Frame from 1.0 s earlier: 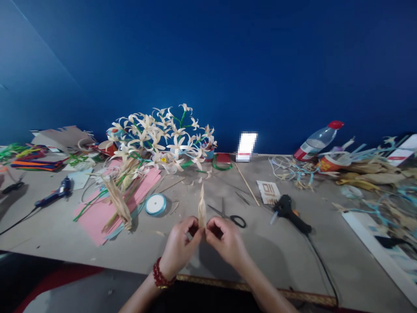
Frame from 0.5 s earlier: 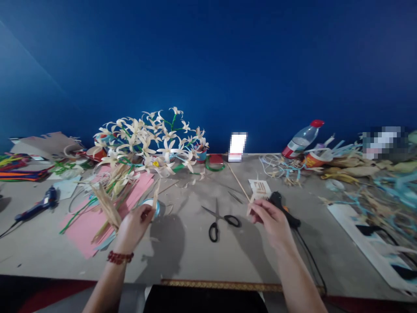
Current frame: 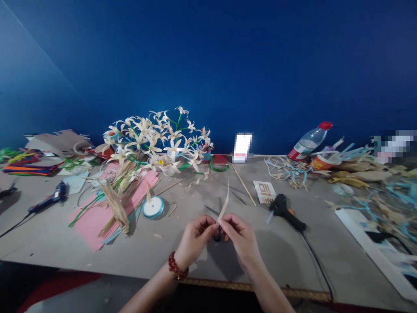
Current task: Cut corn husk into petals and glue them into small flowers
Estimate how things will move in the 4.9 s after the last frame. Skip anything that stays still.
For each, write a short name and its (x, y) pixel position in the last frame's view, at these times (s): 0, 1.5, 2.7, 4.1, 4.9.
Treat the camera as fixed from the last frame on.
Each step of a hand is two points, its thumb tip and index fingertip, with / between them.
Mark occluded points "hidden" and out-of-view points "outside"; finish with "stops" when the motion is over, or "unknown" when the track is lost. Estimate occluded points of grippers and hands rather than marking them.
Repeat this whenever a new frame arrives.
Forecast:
narrow pale corn husk strip: (224, 206) (223, 209) (225, 212) (212, 221) (210, 219)
thin wooden stick: (244, 186) (242, 182) (205, 213) (202, 220) (201, 221)
left hand: (219, 226)/(218, 230) (210, 226)/(209, 228) (211, 224)/(210, 229) (206, 231)/(205, 237) (205, 232)/(204, 239)
right hand: (219, 220)/(220, 227) (244, 185)/(246, 186) (213, 223)/(215, 233) (212, 226)/(220, 248) (209, 229)/(215, 250)

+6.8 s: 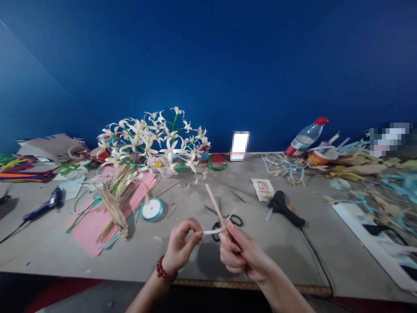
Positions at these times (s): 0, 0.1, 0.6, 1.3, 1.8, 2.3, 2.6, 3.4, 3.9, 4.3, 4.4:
narrow pale corn husk strip: (215, 230) (216, 222) (214, 232) (207, 235) (206, 229) (208, 229) (209, 228) (206, 228) (198, 224) (202, 219) (203, 218)
thin wooden stick: (220, 216) (211, 216) (218, 217) (206, 220) (218, 216) (200, 223) (201, 221) (201, 220) (213, 237) (242, 204) (237, 203)
left hand: (201, 231)/(200, 237) (202, 233)/(201, 238) (201, 232)/(200, 237) (202, 234)/(202, 237) (204, 229)/(206, 231) (203, 233)/(208, 233) (207, 233)/(209, 233) (202, 228)/(201, 231) (202, 232)/(203, 234) (200, 222)/(199, 224) (202, 220)/(201, 223)
right hand: (228, 223)/(234, 250) (221, 231)/(223, 251) (226, 230)/(238, 255) (213, 237)/(212, 236) (209, 231)/(210, 238) (211, 228)/(216, 247) (212, 228)/(214, 245) (209, 228)/(218, 246) (223, 240)/(240, 265) (246, 213)/(244, 214) (246, 212)/(243, 209)

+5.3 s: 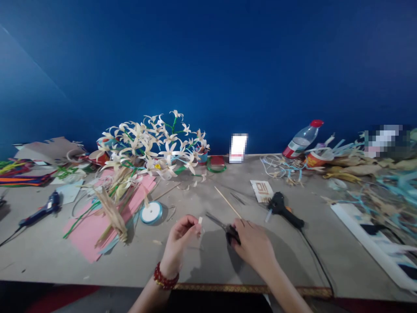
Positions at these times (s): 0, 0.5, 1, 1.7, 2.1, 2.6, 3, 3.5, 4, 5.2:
narrow pale corn husk strip: (200, 222) (201, 221) (201, 218) (201, 217) (201, 219) (212, 230) (213, 241) (202, 215) (205, 211) (207, 207)
black-handled scissors: (226, 229) (221, 234) (211, 239) (210, 237) (211, 237) (225, 221) (222, 226) (233, 222) (220, 238) (218, 240)
left hand: (199, 224)/(198, 227) (200, 223)/(201, 229) (201, 220)/(202, 226) (201, 219)/(204, 226) (201, 219)/(203, 226) (210, 230)/(207, 236) (211, 239)/(212, 240) (211, 228)/(212, 232) (207, 222)/(209, 229) (208, 223)/(209, 232)
right hand: (238, 237)/(234, 230) (226, 244)/(226, 240) (210, 251)/(215, 249) (211, 250)/(216, 249) (210, 249)/(218, 251) (217, 238)/(221, 227) (212, 247)/(220, 233) (217, 229)/(224, 226) (224, 249)/(223, 248) (217, 252)/(223, 253)

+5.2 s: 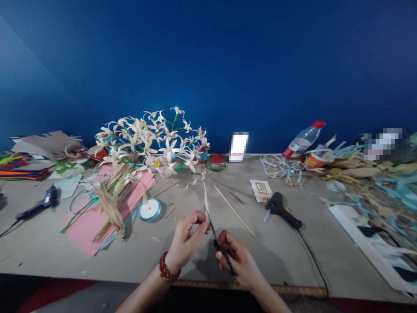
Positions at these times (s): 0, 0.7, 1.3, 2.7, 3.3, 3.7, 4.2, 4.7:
narrow pale corn husk strip: (207, 205) (206, 207) (209, 207) (210, 227) (204, 219) (204, 218) stops
black-handled scissors: (217, 239) (217, 239) (218, 239) (231, 217) (224, 236) (219, 240) stops
left hand: (207, 221)/(208, 231) (206, 221)/(207, 231) (205, 222)/(206, 231) (204, 222)/(205, 219) (204, 220)/(202, 223) stops
right hand: (216, 250)/(222, 251) (216, 250)/(222, 252) (219, 249)/(225, 254) (215, 230)/(223, 223) (222, 246)/(224, 242) (219, 255)/(224, 250) stops

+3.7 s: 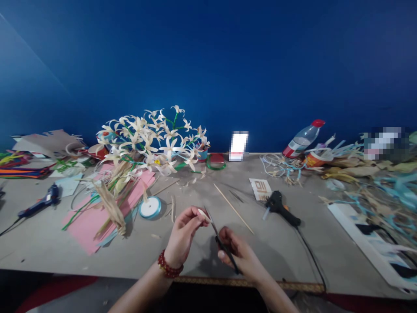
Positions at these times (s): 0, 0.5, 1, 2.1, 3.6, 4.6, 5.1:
narrow pale corn husk strip: (203, 215) (202, 213) (202, 213) (205, 221) (204, 219) (211, 229) (207, 227)
black-handled scissors: (218, 237) (218, 236) (218, 236) (218, 238) (220, 239) (227, 216) (229, 214)
left hand: (204, 216)/(203, 219) (203, 215)/(202, 220) (203, 215)/(202, 219) (208, 222)/(206, 227) (205, 219)/(205, 224) (209, 228)/(207, 229) (209, 228)/(208, 222)
right hand: (219, 251)/(223, 246) (217, 250)/(224, 246) (216, 251)/(225, 247) (217, 252)/(225, 247) (219, 254)/(226, 249) (211, 229)/(218, 220) (212, 228)/(219, 221)

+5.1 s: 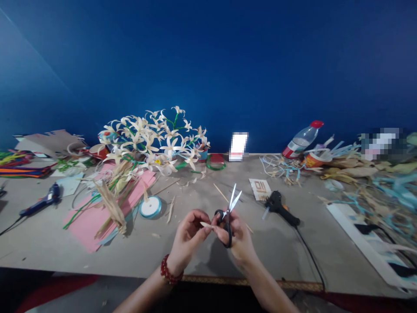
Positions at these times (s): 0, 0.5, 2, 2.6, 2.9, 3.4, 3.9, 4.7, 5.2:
narrow pale corn husk strip: (207, 225) (199, 216) (202, 219) (202, 219) (202, 218) (205, 222) (205, 224) (207, 225) (214, 226)
black-handled scissors: (229, 213) (220, 233) (219, 236) (217, 237) (220, 235) (222, 231) (228, 229) (223, 225) (223, 225)
left hand: (209, 226)/(208, 221) (202, 218)/(202, 219) (205, 221)/(203, 221) (204, 220)/(202, 222) (204, 220)/(201, 222) (207, 223)/(206, 225) (209, 226)/(207, 227) (207, 229)/(207, 222) (209, 230)/(212, 230)
right hand: (212, 227)/(219, 219) (216, 250)/(221, 243) (215, 249)/(223, 247) (214, 249)/(220, 248) (215, 243)/(224, 246) (230, 241)/(230, 233) (234, 237)/(237, 229) (217, 230)/(210, 230) (218, 229)/(218, 231)

